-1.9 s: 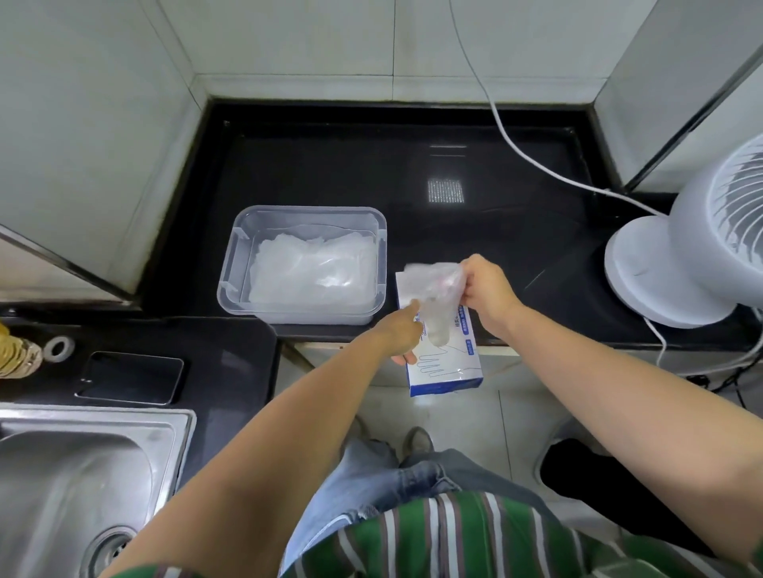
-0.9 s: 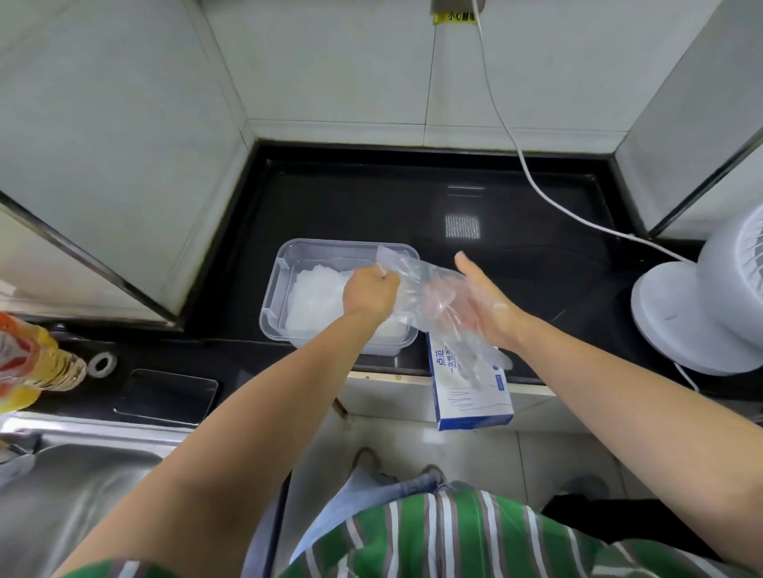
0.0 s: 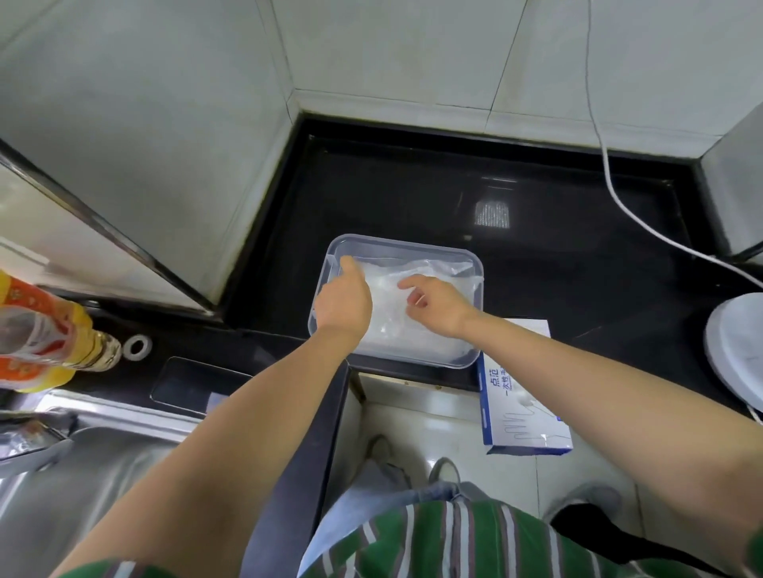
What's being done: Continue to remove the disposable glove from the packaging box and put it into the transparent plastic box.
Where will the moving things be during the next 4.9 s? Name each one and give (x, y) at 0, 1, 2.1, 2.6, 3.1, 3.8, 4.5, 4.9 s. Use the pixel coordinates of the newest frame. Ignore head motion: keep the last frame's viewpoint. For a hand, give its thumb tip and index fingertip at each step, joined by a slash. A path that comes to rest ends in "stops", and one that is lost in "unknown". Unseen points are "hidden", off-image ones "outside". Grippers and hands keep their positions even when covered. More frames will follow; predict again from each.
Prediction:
clear disposable glove: hidden hidden hidden (522, 369) (547, 352) (579, 332) (427, 300) (413, 297)
left hand: (355, 288)/(340, 251) (383, 338)/(380, 276) (509, 373)/(497, 339) (498, 377)/(494, 343) (504, 381)/(496, 340) (540, 308)/(555, 317) (384, 258)/(382, 267) (362, 264)/(360, 266)
right hand: (408, 307)/(398, 287) (402, 341)/(405, 285) (527, 393)/(521, 384) (528, 355)/(528, 366) (537, 318)/(546, 325) (579, 292)/(563, 297) (466, 280)/(469, 266) (418, 286)/(405, 274)

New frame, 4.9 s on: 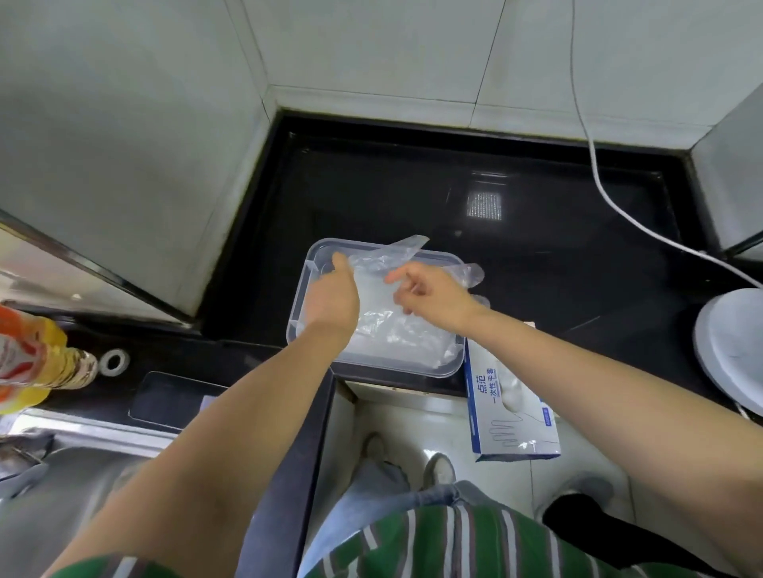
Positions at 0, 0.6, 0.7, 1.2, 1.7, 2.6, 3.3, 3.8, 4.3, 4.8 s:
clear disposable glove: (396, 304) (384, 309) (384, 310) (385, 318) hidden hidden hidden hidden hidden hidden
clear disposable glove: hidden hidden hidden hidden hidden (513, 379) (552, 342) (498, 351) (420, 343) (393, 310)
left hand: (342, 271)/(341, 273) (377, 330)/(370, 302) (366, 344)/(361, 292) (367, 308)/(364, 291) (519, 373)/(515, 371) (494, 395)/(491, 355) (498, 369)/(501, 372) (449, 293)/(451, 303) (397, 284)/(386, 284) (343, 282)/(340, 272)
right hand: (399, 294)/(386, 282) (397, 342)/(379, 307) (398, 343)/(387, 300) (401, 308)/(395, 295) (520, 375)/(513, 378) (520, 359)/(518, 363) (564, 339)/(541, 323) (495, 318)/(501, 344) (428, 322)/(416, 318) (389, 279)/(373, 276)

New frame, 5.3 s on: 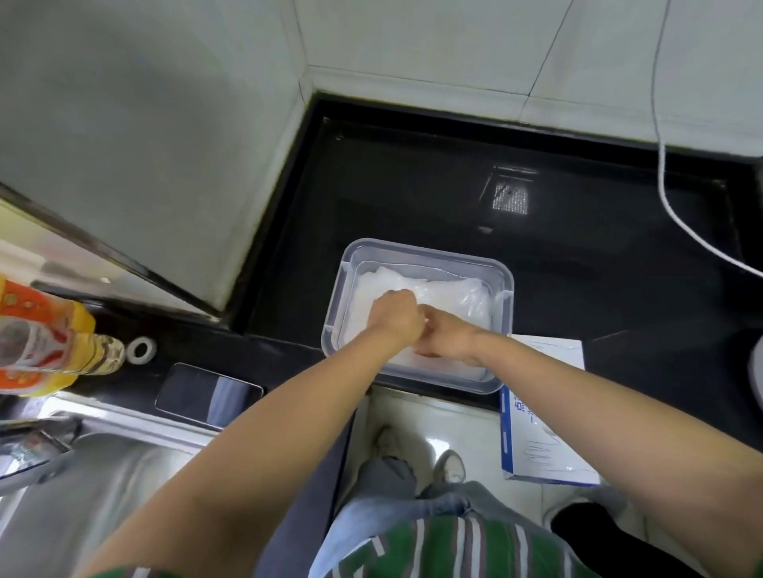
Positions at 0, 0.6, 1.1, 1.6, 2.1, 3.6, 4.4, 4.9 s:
clear disposable glove: hidden hidden hidden hidden hidden (548, 380) (445, 321) (421, 320)
left hand: (412, 307)/(407, 310) (411, 358)/(407, 301) (405, 345)/(406, 300) (555, 351)/(555, 351) (525, 408)/(526, 389) (512, 334)/(513, 295) (402, 273)/(402, 290) (392, 284)/(393, 255)
right hand: (422, 349)/(404, 328) (429, 323)/(442, 295) (426, 327)/(440, 299) (558, 334)/(544, 342) (551, 405)/(537, 401) (546, 337)/(530, 363) (520, 268)/(517, 242) (433, 323)/(418, 290)

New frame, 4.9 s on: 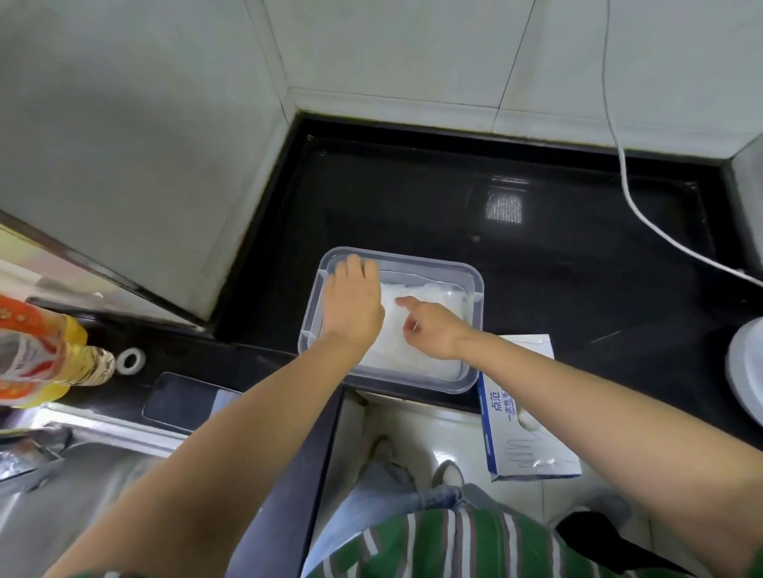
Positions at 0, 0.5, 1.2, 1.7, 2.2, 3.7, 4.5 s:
clear disposable glove: hidden hidden hidden hidden hidden (504, 381) (408, 335)
left hand: (368, 289)/(368, 262) (388, 338)/(379, 302) (394, 357)/(377, 296) (501, 329)/(498, 340) (504, 410)/(506, 382) (460, 314)/(453, 318) (354, 299)/(347, 281)
right hand: (408, 327)/(395, 296) (417, 341)/(423, 352) (414, 357)/(411, 317) (512, 339)/(521, 361) (528, 398)/(521, 398) (497, 336)/(486, 358) (465, 283)/(461, 253)

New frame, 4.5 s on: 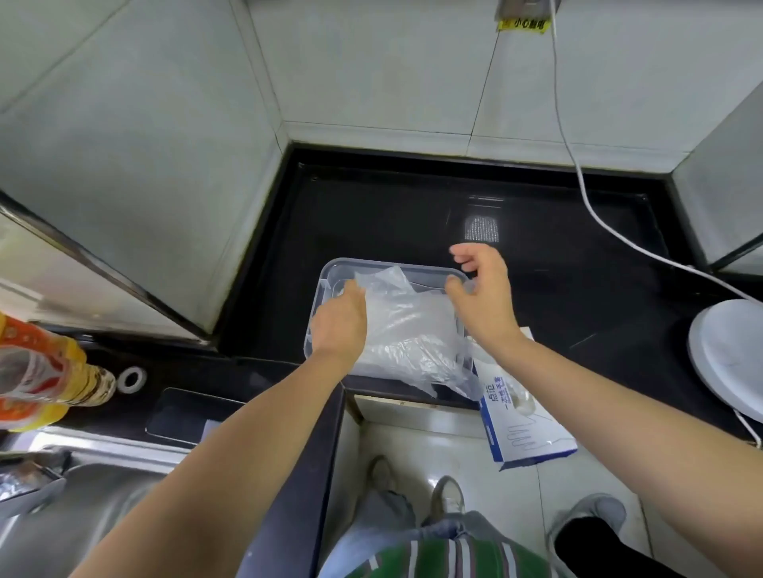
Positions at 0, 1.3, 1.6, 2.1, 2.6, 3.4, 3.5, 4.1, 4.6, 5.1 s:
clear disposable glove: hidden hidden hidden hidden (528, 348) (507, 331) (495, 332) (439, 318) (407, 338) (387, 324)
left hand: (354, 302)/(346, 288) (380, 346)/(372, 303) (437, 297)/(437, 301) (500, 386)/(484, 354) (505, 385)/(503, 355) (453, 249)/(444, 260) (476, 265)/(430, 248) (434, 297)/(421, 292) (377, 295)/(378, 303) (357, 315)/(355, 286)
right hand: (454, 281)/(449, 254) (400, 337)/(402, 308) (470, 302)/(468, 310) (514, 385)/(507, 379) (545, 323)/(546, 333) (496, 308)/(502, 289) (483, 312)/(482, 282) (440, 303)/(449, 289) (426, 316)/(428, 292) (397, 352)/(390, 314)

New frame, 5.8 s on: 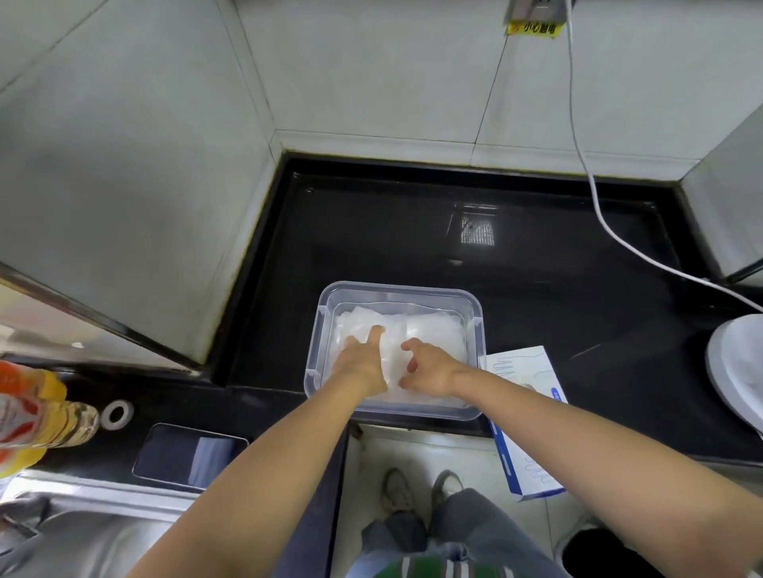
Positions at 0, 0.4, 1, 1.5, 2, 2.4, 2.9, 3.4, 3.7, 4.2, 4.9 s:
clear disposable glove: hidden hidden hidden (536, 408) (550, 375) (509, 365) (456, 357) (403, 353) (401, 348) (400, 350) hidden
left hand: (385, 383)/(380, 324) (388, 356)/(376, 319) (552, 389)/(540, 375) (511, 418)/(510, 409) (534, 363)/(541, 372) (471, 335)/(476, 339) (408, 320)/(413, 327) (364, 329)/(359, 308) (373, 337)/(377, 309) (387, 391)/(382, 336) (525, 368)/(523, 375)
right hand: (399, 378)/(398, 344) (404, 353)/(401, 336) (543, 411)/(544, 413) (532, 417)/(534, 415) (561, 350)/(555, 359) (523, 327)/(503, 342) (479, 337)/(469, 339) (419, 349)/(406, 350) (405, 379)/(391, 351) (411, 371)/(413, 342) (524, 372)/(519, 381)

